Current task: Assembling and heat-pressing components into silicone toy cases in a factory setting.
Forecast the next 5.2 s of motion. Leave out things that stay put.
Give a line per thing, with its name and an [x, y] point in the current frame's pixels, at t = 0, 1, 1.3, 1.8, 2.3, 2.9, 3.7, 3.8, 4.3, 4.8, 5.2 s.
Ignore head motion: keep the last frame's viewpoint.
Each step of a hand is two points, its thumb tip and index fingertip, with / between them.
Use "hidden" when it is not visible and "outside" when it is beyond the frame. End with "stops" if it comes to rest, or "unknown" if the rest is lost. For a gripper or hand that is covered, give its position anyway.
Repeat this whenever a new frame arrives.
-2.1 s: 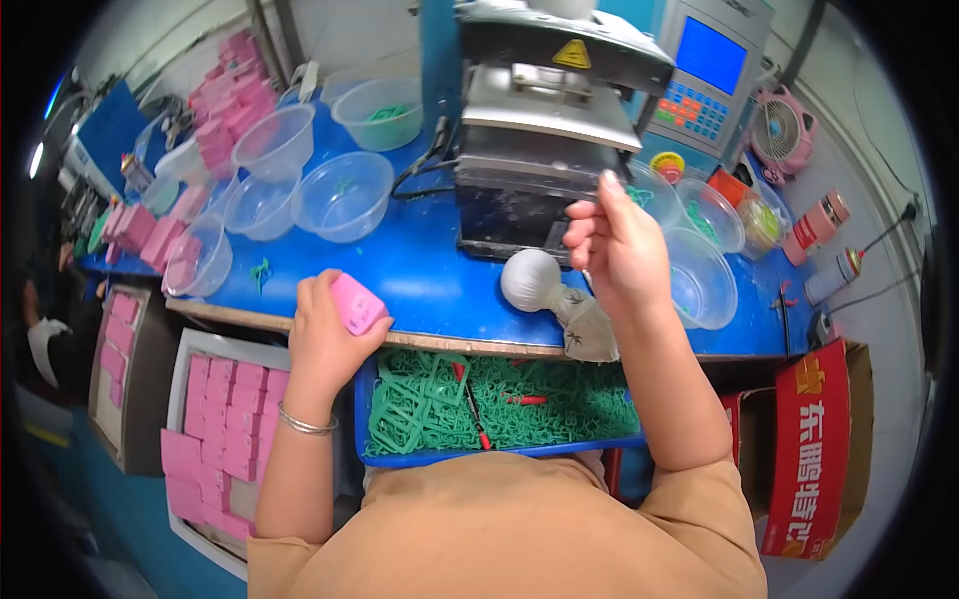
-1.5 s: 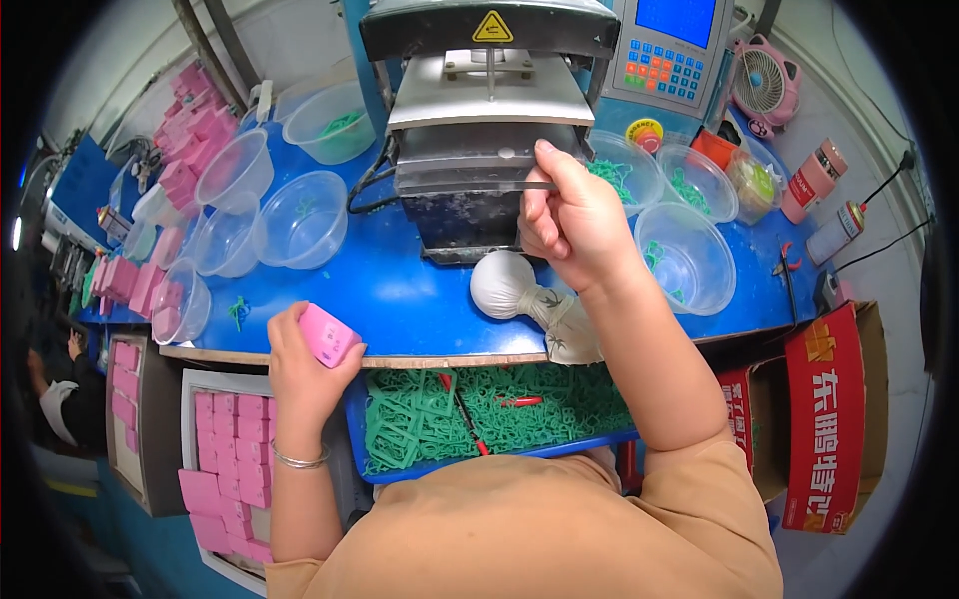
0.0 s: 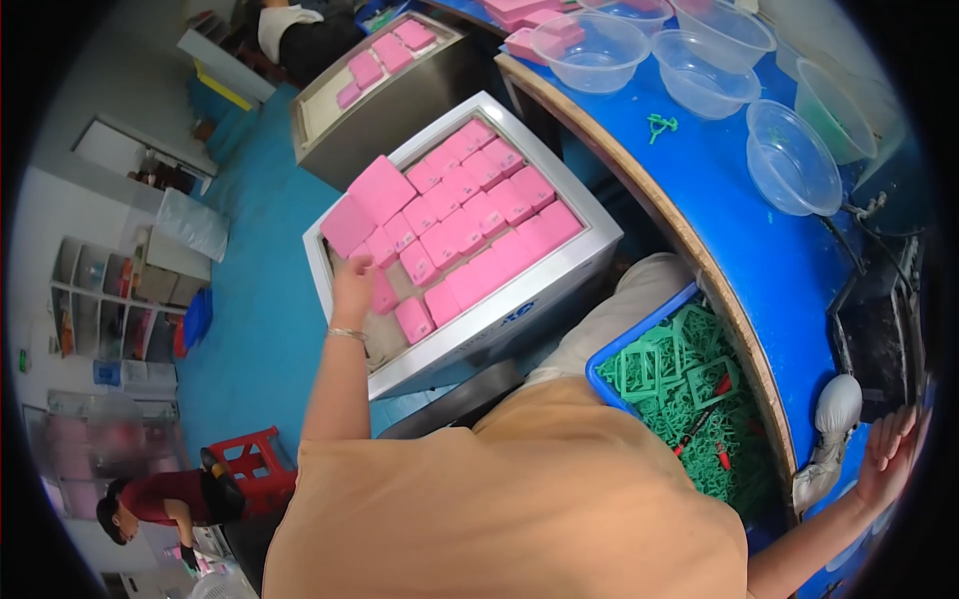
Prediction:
pink silicone mold with yellow lining: hidden [632, 282] [766, 366] [735, 363] [762, 368] [721, 402] [762, 373] [766, 415] [756, 404] [759, 364] [742, 297]
white cloth powder pouch: [832, 424] [832, 424] [832, 424] [834, 415] hidden [782, 379] [835, 397] [833, 409] stops
small pink and yellow mold plug: hidden hidden hidden hidden hidden hidden hidden hidden hidden [787, 395] [806, 358]
left hand: [379, 274]/[367, 259] [627, 297]/[636, 250] [765, 340]/[787, 312] [741, 276]/[780, 338] [791, 280]/[814, 342] [768, 279]/[793, 333] [770, 406]/[797, 337] [748, 439]/[813, 377] [740, 478]/[817, 362] [760, 411]/[799, 366] [718, 265]/[750, 242]

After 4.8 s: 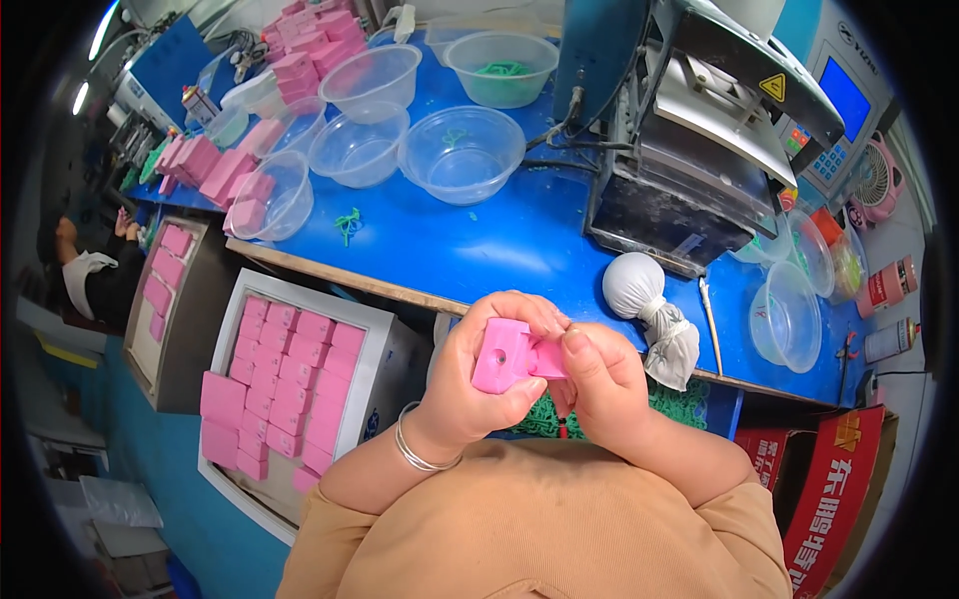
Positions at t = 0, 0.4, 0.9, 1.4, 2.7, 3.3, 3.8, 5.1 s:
pink silicone mold with yellow lining: [505, 356] [456, 320] [525, 341] [525, 365] [489, 377] [495, 380] [497, 373] [503, 366]
small pink and yellow mold plug: [548, 358] [579, 294] [569, 247] stops
left hand: [542, 384]/[544, 326] [409, 321]/[440, 270] [524, 381]/[491, 339] [534, 412]/[534, 318] [445, 306]/[511, 329] [452, 300]/[522, 329] [454, 295]/[516, 307] [466, 310]/[522, 286]
right hand: [573, 334]/[557, 387] [609, 273]/[574, 295] [548, 335]/[543, 337] [572, 345]/[522, 349] [505, 409]/[507, 342] [543, 341]/[533, 345] [549, 339]/[543, 309] [541, 385]/[534, 348]

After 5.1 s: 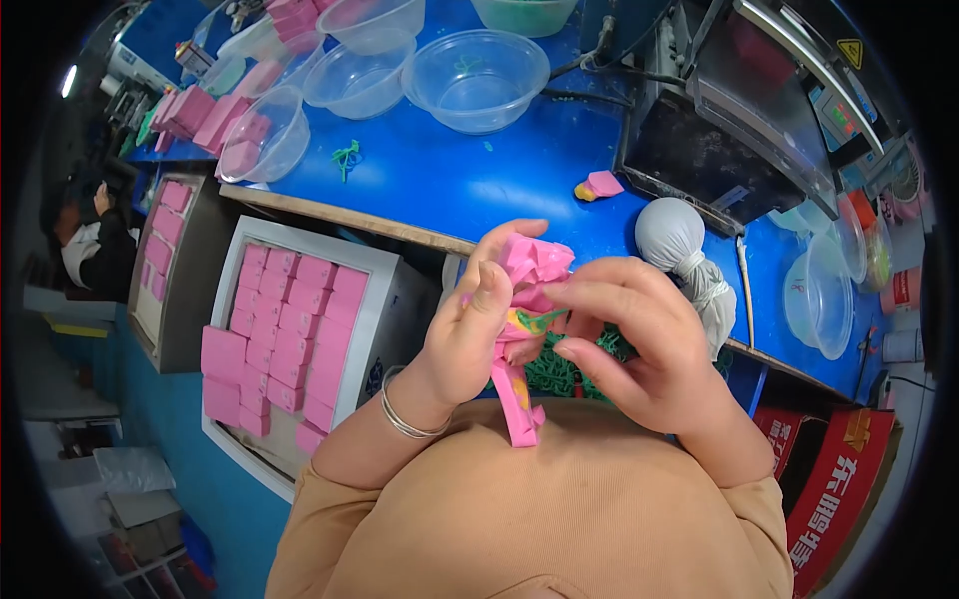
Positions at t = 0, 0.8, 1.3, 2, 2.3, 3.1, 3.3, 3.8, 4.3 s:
pink silicone mold with yellow lining: [521, 322] [535, 333] [536, 339] [530, 349] [533, 350] [522, 344] [525, 346] [537, 357] [537, 360]
small green molded piece: [539, 323] [543, 333] [545, 338] [552, 342] [556, 351] [633, 326] [636, 323] [647, 330] [651, 329]
left hand: [480, 253]/[546, 227] [507, 271]/[554, 237] [500, 278]/[556, 235] [456, 289]/[546, 230] [458, 294]/[548, 231] [435, 294]/[543, 238] [435, 298]/[545, 243] [464, 329]/[555, 252] [469, 338]/[556, 258]
right hand: [566, 348]/[561, 303] [567, 346]/[569, 330] [567, 350]/[573, 334] [567, 362]/[577, 330] [571, 361]/[576, 335] [631, 327]/[620, 314] [631, 329]/[627, 316] [635, 343]/[639, 330] [645, 347]/[645, 340]

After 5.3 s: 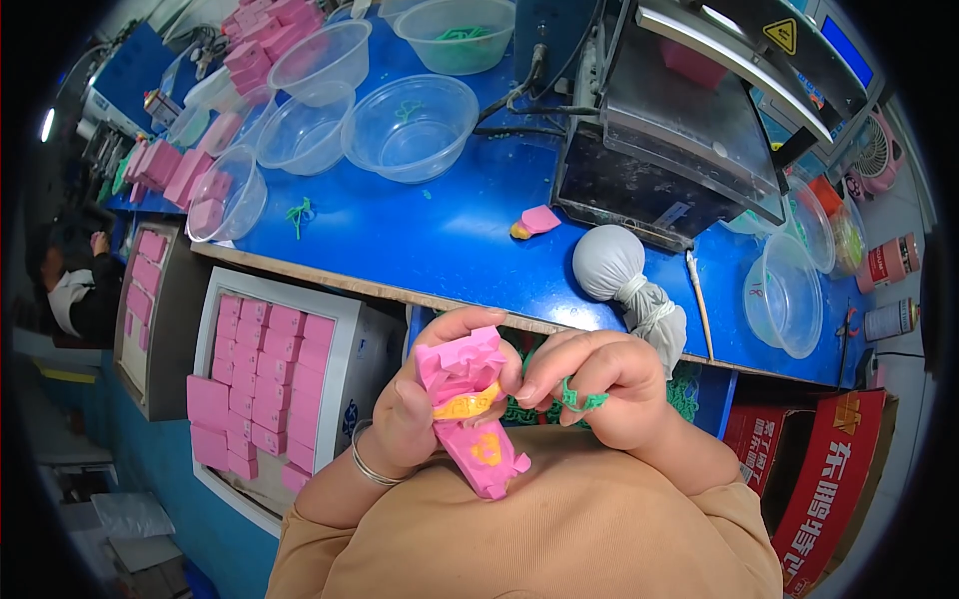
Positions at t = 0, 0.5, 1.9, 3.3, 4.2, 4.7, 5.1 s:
pink silicone mold with yellow lining: [469, 406] [469, 406] [472, 420] [470, 423] [487, 423] stops
small green molded piece: [580, 398] [580, 382] [539, 384] [535, 351] hidden hidden hidden
left hand: [392, 390]/[498, 307] [389, 390]/[497, 311] [407, 437]/[519, 340] [385, 410]/[529, 341] [401, 386]/[537, 316] [422, 392]/[539, 309] [414, 382]/[544, 316]
right hand: [562, 395]/[572, 413] [571, 388]/[565, 400] [553, 385]/[553, 362] [554, 362]/[548, 336] [500, 430]/[491, 334] [490, 427]/[486, 347] [495, 415]/[490, 347]

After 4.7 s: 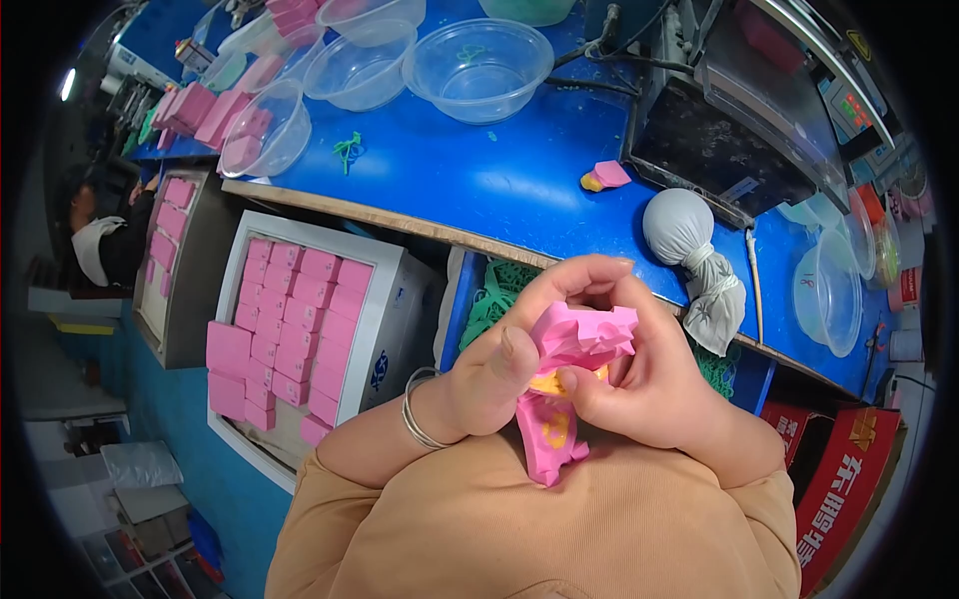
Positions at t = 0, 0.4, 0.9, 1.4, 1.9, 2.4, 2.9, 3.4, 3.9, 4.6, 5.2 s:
pink silicone mold with yellow lining: [562, 379] [560, 378] [559, 377] [558, 376] [560, 373] [557, 372] [512, 342] [490, 322] [526, 327] [522, 331] [541, 362]
left hand: [508, 334]/[614, 264] [498, 323]/[617, 272] [491, 318]/[615, 279] [493, 315]/[613, 280] [495, 312]/[616, 281] [481, 294]/[609, 272] [373, 298]/[542, 216] [345, 267]/[521, 174] [406, 298]/[561, 225] [430, 325]/[542, 225] [446, 363]/[576, 247]
right hand: [557, 385]/[558, 297] [562, 372]/[563, 298] [553, 378]/[562, 300] [553, 370]/[558, 300] [564, 366]/[560, 297] [563, 352]/[552, 306] [581, 338]/[573, 283] [527, 432]/[511, 396] [529, 422]/[517, 367] [563, 378]/[588, 338] [594, 342]/[603, 322]

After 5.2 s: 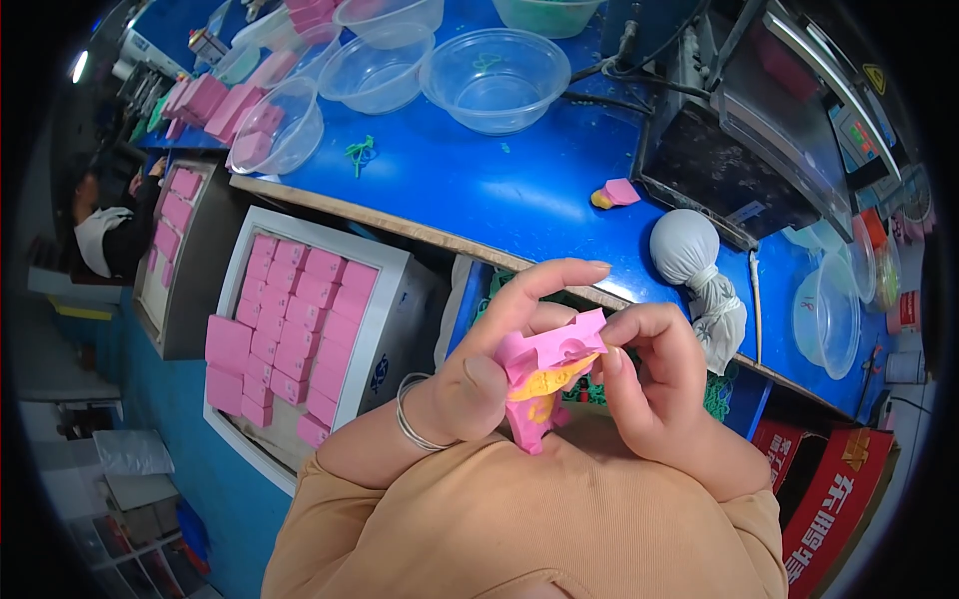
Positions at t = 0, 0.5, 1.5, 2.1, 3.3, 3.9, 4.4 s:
pink silicone mold with yellow lining: [545, 376] [545, 360] [517, 293] [519, 320] [489, 332] [491, 362] [492, 360]
white cloth powder pouch: [695, 270] [695, 270] [569, 345] [625, 366] [718, 274] [727, 263] [727, 263]
left hand: [460, 379]/[584, 264] [475, 349]/[595, 323] [482, 338]/[546, 257] [419, 253]/[546, 242] [397, 312]/[530, 284] [347, 350]/[548, 314] [352, 345]/[555, 308]
right hand: [597, 357]/[607, 338] [594, 324]/[592, 320] [587, 378]/[601, 338] [611, 389]/[644, 346] [717, 302]/[722, 299] [625, 239]/[604, 185] [611, 229]/[626, 200]

